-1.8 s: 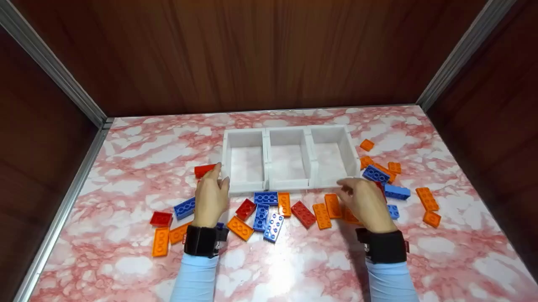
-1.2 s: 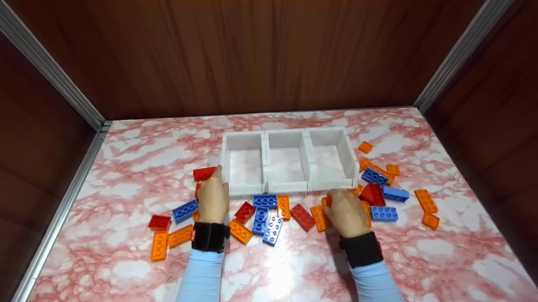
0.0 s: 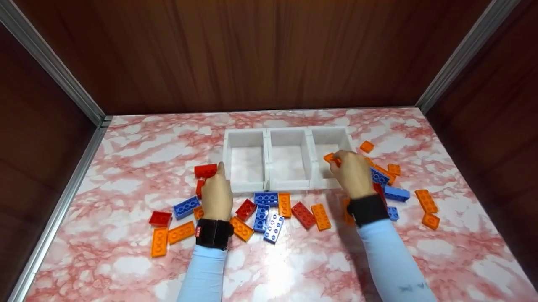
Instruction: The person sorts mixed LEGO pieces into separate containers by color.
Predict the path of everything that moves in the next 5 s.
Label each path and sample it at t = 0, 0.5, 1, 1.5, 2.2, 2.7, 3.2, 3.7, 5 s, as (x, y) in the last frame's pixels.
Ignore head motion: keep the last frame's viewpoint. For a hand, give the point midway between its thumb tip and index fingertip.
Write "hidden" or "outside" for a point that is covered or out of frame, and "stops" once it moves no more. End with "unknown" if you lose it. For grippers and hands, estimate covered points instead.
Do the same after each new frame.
flat orange LEGO plate: (332, 159) (323, 166) stops
flat orange LEGO plate: (320, 216) (320, 216) (320, 216) (320, 216) (320, 216) (319, 213) (329, 204) (341, 186) (332, 165)
right hand: (336, 158) (328, 156) (330, 187) (324, 206) (321, 217) (324, 211) (330, 201) (347, 185) (345, 165)

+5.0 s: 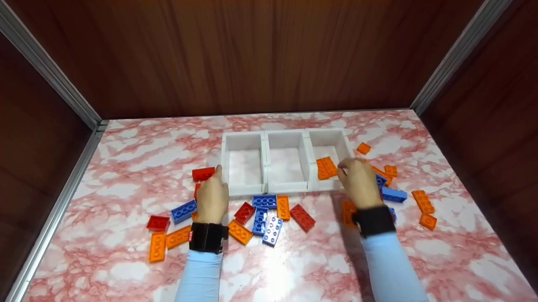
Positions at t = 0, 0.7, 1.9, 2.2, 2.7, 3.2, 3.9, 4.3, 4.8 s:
flat orange LEGO plate: (348, 215) (350, 215) (331, 208) (336, 211) (338, 173) (322, 159) (324, 169) stops
right hand: (343, 166) (353, 209) (331, 209) (340, 208) (346, 167) (328, 156) (346, 188) (346, 193) (343, 200)

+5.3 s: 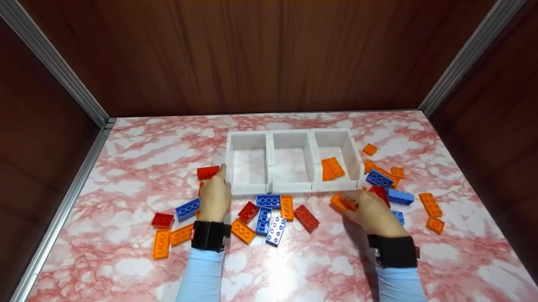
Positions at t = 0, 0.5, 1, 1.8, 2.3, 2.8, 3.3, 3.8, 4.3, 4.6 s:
flat orange LEGO plate: (342, 203) (350, 186) (336, 163) (333, 170) stops
red LEGO brick: (306, 218) (306, 218) (306, 218) (306, 218) (306, 218) (306, 218) (304, 215) (309, 213) (298, 170) (287, 160)
right hand: (343, 201) (351, 187) (338, 165) (350, 171) (365, 175) (321, 198) (308, 213) (314, 210) (304, 168) (292, 161)

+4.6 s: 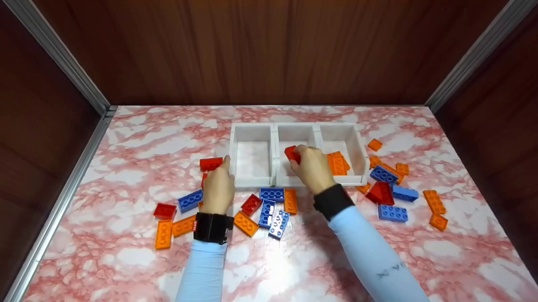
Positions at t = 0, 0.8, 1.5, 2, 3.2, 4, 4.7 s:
red LEGO brick: (292, 154) (288, 166) stops
red LEGO brick: (211, 164) (211, 164) (211, 164) (211, 164) (214, 162) (258, 130) hidden
left hand: (235, 161) (234, 161) (235, 161) (236, 163) (213, 160) (260, 136) (313, 152)
right hand: (297, 154) (324, 151) (373, 163) (370, 164) stops

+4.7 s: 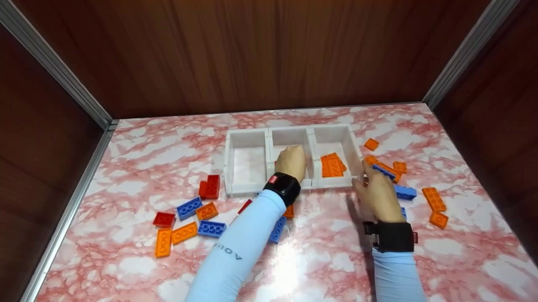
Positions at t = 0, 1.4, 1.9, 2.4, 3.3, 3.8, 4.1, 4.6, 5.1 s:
red LEGO brick: (203, 190) (203, 190) (202, 187) (193, 185) (279, 160) (304, 172) (306, 174) (301, 176) (301, 176)
left hand: (307, 155) (227, 155) (211, 181) (201, 180) (285, 160) (303, 168) (304, 170) (306, 170) (296, 163)

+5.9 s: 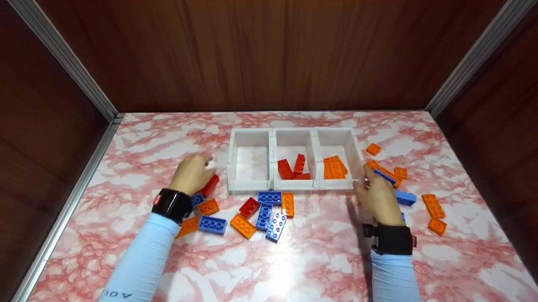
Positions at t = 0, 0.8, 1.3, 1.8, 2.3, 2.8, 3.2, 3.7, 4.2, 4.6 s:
red LEGO brick: (210, 185) (209, 176) (238, 146) (289, 138) (301, 146) (293, 149) (287, 151) stops
left hand: (220, 160) (215, 175) (244, 147) (290, 141) (301, 139) (299, 142) (285, 139) (229, 170) (219, 200) (220, 202)

